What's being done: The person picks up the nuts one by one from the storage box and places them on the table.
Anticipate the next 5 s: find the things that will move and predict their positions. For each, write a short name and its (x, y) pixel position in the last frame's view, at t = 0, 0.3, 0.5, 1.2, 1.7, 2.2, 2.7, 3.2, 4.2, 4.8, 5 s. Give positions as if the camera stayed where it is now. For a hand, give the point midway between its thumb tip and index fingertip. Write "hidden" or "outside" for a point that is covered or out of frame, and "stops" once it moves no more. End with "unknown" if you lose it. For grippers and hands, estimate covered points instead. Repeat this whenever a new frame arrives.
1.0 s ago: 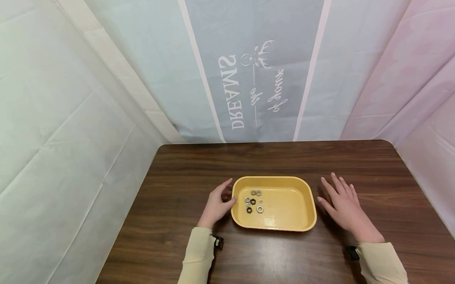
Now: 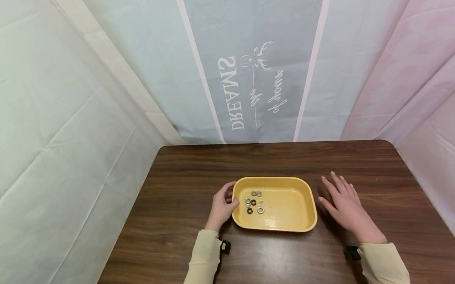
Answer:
right hand: (327, 189) (326, 189) (326, 189) (320, 188) (316, 188) (311, 187) (302, 185) (294, 183) (276, 186) (267, 187) (266, 189)

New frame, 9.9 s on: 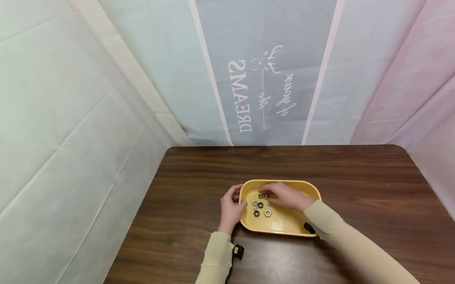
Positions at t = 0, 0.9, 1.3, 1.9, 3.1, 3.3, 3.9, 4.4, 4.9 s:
silver hex nut: (267, 197) (267, 200) (268, 201) (269, 200) (274, 191) (276, 189) (285, 188) (294, 186) (306, 183)
right hand: (267, 198) (268, 201) (267, 202) (268, 201) (274, 191) (276, 189) (286, 188) (294, 185) (307, 182)

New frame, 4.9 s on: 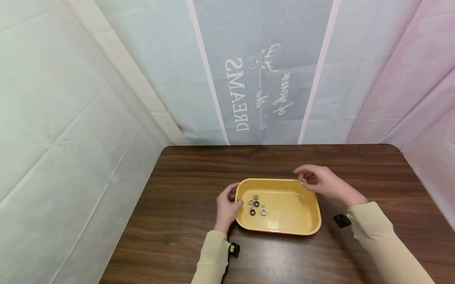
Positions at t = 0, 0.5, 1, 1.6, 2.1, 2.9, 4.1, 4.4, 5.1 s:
silver hex nut: (303, 181) (313, 177) (315, 180) stops
right hand: (304, 181) (315, 177) (318, 179) (317, 180) (317, 182) (318, 182) (320, 184) (315, 184) (297, 184)

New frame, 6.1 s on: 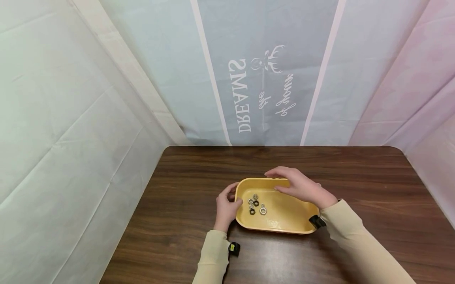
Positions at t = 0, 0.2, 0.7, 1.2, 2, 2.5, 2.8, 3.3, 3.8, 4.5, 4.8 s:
right hand: (275, 183) (273, 184) (269, 184) (265, 188) (261, 192) (259, 195) (259, 196) (258, 197) (259, 198) stops

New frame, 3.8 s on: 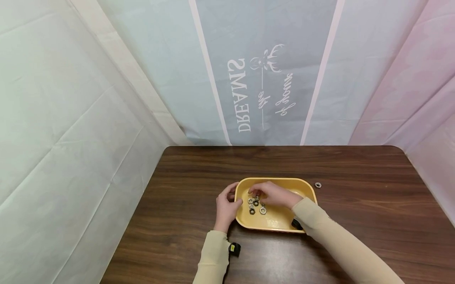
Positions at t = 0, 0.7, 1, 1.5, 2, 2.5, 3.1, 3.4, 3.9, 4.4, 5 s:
silver hex nut: (257, 198) (258, 199) (258, 200) (259, 199) (262, 197) (265, 193) (274, 186) (281, 183) (293, 180) (306, 178) (316, 180)
right hand: (259, 198) (259, 200) (260, 200) (259, 199) (262, 197) (265, 192) (273, 185) (280, 182) (293, 177) (307, 177) (319, 178)

